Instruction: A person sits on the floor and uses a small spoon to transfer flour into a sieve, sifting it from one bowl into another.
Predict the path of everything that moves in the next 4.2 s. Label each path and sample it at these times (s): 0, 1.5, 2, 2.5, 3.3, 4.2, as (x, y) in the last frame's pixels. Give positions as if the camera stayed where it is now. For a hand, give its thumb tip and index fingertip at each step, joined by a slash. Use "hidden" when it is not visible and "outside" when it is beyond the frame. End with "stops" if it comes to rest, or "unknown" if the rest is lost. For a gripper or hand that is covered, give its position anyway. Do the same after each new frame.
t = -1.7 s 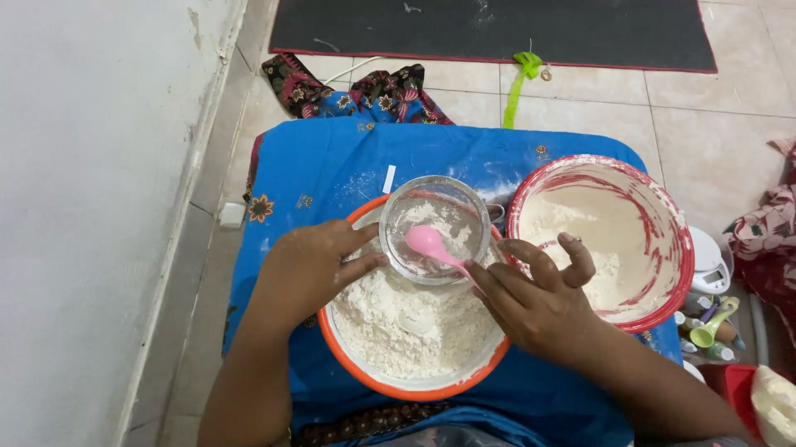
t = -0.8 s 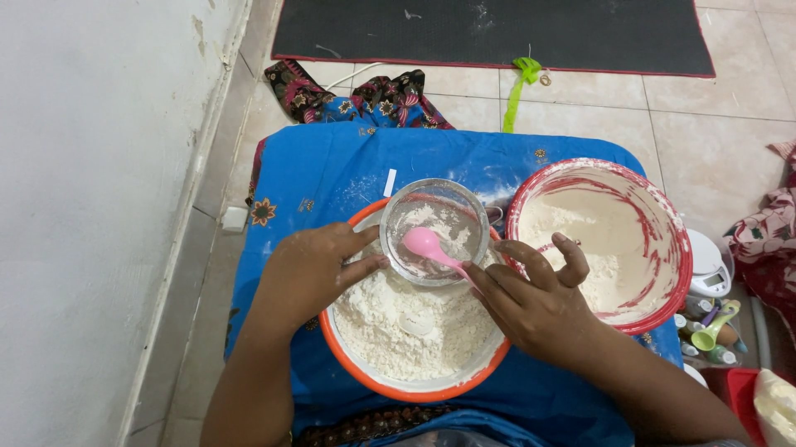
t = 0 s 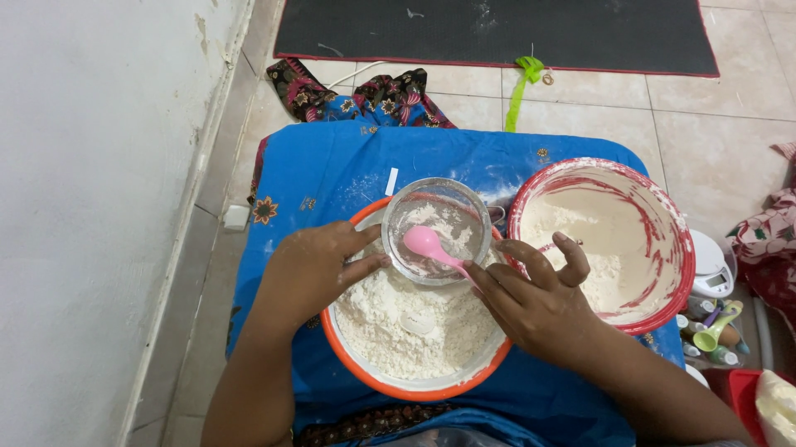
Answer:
pink plastic spoon: (437, 251) (435, 258) (441, 267) (463, 242) (453, 251) (608, 230)
right hand: (477, 281)/(466, 263) (472, 288)/(466, 269) (467, 301)/(465, 282) (496, 268)/(496, 257) (490, 281)/(480, 261) (650, 241)/(649, 217)

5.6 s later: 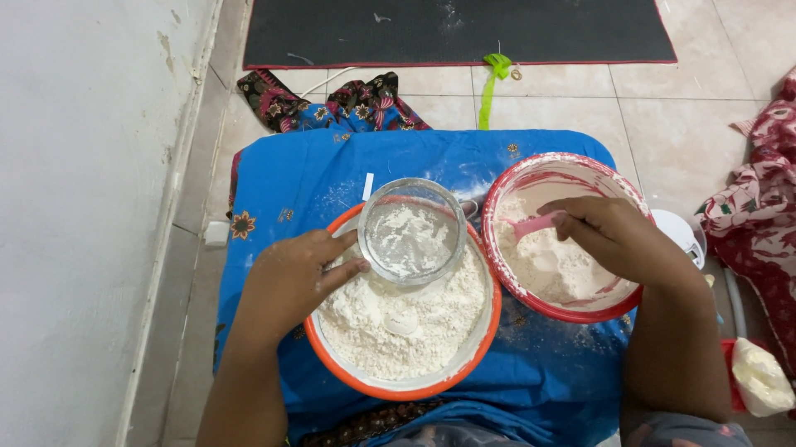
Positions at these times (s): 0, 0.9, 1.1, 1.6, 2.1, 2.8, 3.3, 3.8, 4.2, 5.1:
pink plastic spoon: (534, 225) (564, 211) (569, 204) (499, 216) (429, 234) (568, 182) (565, 204) (593, 212) (599, 222) (533, 213)
left hand: (364, 267)/(353, 233) (352, 273)/(344, 253) (357, 274)/(345, 251) (359, 273)/(354, 245) (354, 270)/(354, 246) (352, 273)/(346, 252) stops
right hand: (561, 222)/(547, 215) (609, 181)/(588, 189) (622, 174)/(598, 177) (559, 208)/(539, 191) (472, 255)/(459, 235) (617, 189)/(625, 173) (587, 204)/(579, 192) (624, 206)/(626, 219) (629, 201)/(640, 214) (567, 210)/(556, 197)

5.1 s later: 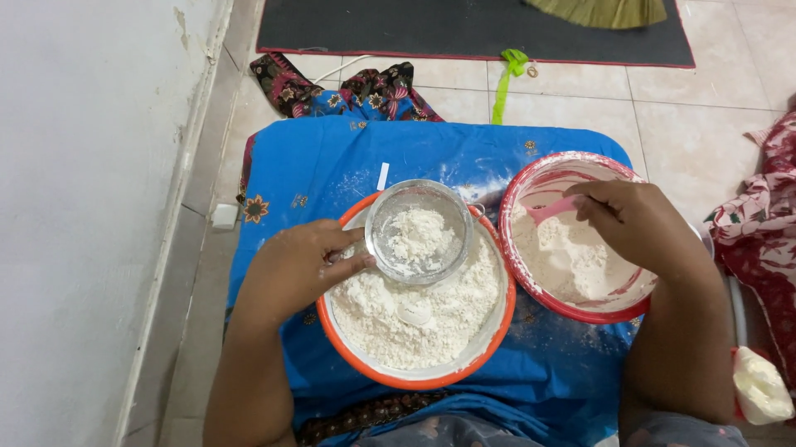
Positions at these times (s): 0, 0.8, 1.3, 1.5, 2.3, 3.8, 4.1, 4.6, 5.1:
pink plastic spoon: (550, 210) (575, 216) (570, 203) (527, 213) (440, 245) (431, 266) (441, 242) (440, 236) (459, 241)
left hand: (369, 262)/(362, 240) (371, 263)/(363, 237) (371, 261)/(364, 236) (373, 262)/(367, 235) (369, 258)/(363, 237) (368, 257)/(364, 234) (369, 259)/(367, 235) (369, 257)/(370, 233) (375, 256)/(377, 230)
right hand: (585, 208)/(574, 195) (621, 178)/(604, 186) (633, 173)/(613, 180) (597, 200)/(580, 194) (475, 269)/(462, 246) (467, 283)/(459, 267) (478, 272)/(467, 247) (479, 264)/(466, 242) (503, 266)/(495, 242)

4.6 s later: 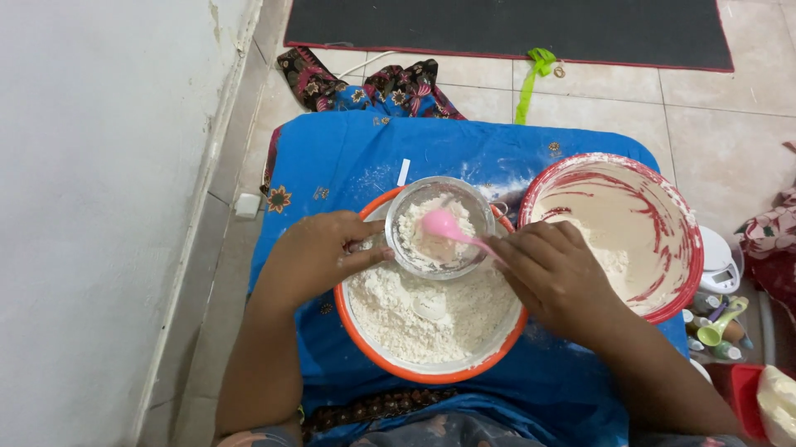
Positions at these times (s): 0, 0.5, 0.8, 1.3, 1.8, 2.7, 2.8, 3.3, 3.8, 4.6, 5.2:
pink plastic spoon: (456, 233) (475, 238) (462, 269) (467, 229) (452, 248) (452, 234) (445, 236) (474, 257) (454, 241) (461, 268) (436, 253)
right hand: (495, 262)/(483, 240) (520, 265)/(512, 240) (496, 291)/(491, 271) (506, 264)/(504, 244) (477, 277)/(474, 260) (492, 265)/(484, 249) (488, 267)/(475, 252) (505, 285)/(498, 266) (487, 268)/(487, 261) (487, 284)/(482, 271) (472, 278)/(466, 264)

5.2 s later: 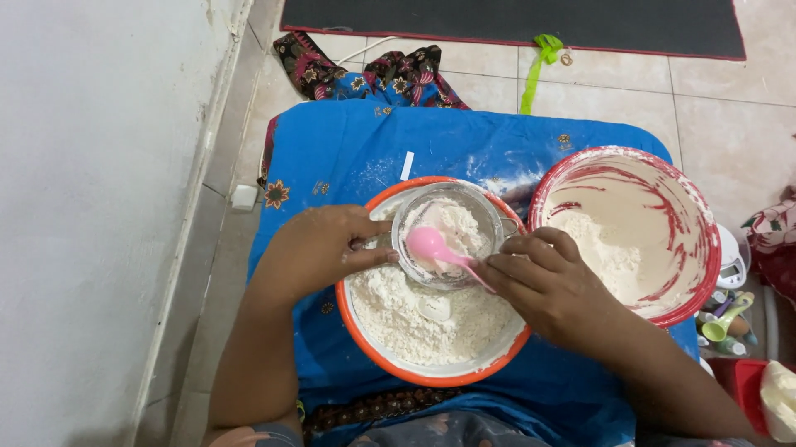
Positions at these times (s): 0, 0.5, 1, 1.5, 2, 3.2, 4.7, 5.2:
pink plastic spoon: (444, 253) (468, 267) (447, 239) (484, 269) (459, 246) (462, 233) (469, 239) (452, 230)
right hand: (481, 279)/(474, 264) (494, 292)/(489, 280) (493, 265)/(479, 255) (514, 287)/(505, 280) (498, 270)/(482, 260) (502, 262)/(489, 240) (504, 262)/(489, 264) (499, 259)/(480, 243)

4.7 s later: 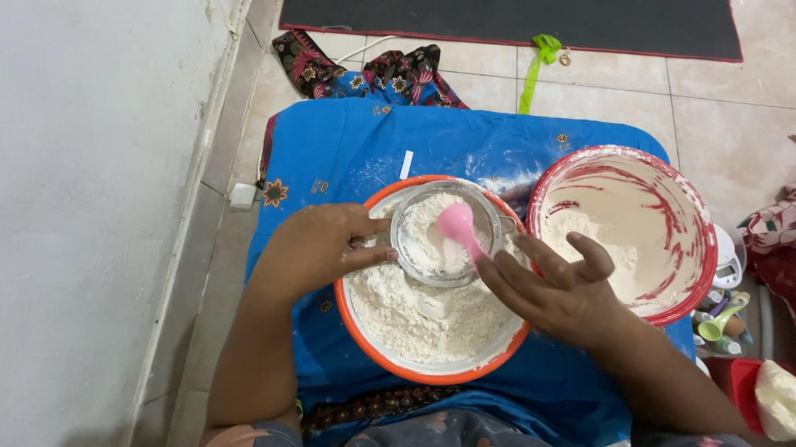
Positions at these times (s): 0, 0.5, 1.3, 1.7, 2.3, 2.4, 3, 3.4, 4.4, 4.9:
pink plastic spoon: (466, 237) (450, 227) (453, 252) (447, 240) (467, 237) (461, 243) (458, 240) (458, 243) (465, 265) (467, 228)
left hand: (389, 249)/(390, 225) (387, 249)/(391, 227) (388, 248)/(390, 225) (386, 248)/(389, 225) (384, 251)/(381, 225) (386, 250)/(384, 225) (204, 310)/(114, 274) (326, 367)/(305, 342) (342, 410)/(299, 388) (337, 420)/(316, 391)
right hand: (501, 260)/(487, 262) (497, 257)/(478, 240) (488, 269)/(486, 264) (490, 263)/(482, 252) (505, 260)/(497, 248) (500, 265)/(491, 255) (497, 264)/(487, 247) (494, 265)/(487, 252) (500, 279)/(499, 272) (504, 251)/(499, 239)

